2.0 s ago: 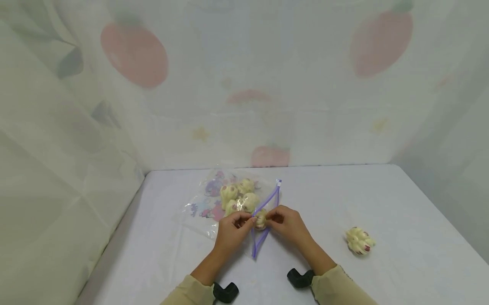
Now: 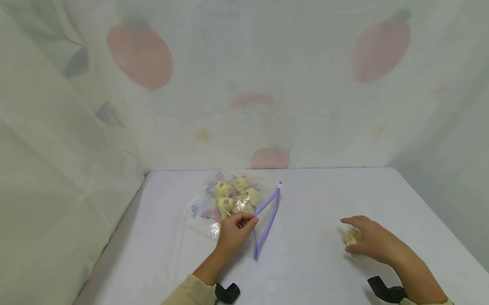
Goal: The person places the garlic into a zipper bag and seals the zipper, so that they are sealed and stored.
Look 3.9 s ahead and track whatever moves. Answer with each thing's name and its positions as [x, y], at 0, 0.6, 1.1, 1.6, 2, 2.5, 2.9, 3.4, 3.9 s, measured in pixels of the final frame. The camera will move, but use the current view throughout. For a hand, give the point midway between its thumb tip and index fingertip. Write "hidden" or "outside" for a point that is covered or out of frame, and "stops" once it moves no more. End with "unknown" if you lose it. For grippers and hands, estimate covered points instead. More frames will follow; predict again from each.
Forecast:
garlic bulb: [354, 237] [317, 219] [305, 211] [304, 209] [303, 212] [302, 213] [301, 213] [300, 208] [290, 209]
right hand: [337, 237] [305, 223] [295, 215] [293, 209] [295, 215] [292, 217] [292, 216] [289, 211] [289, 212]

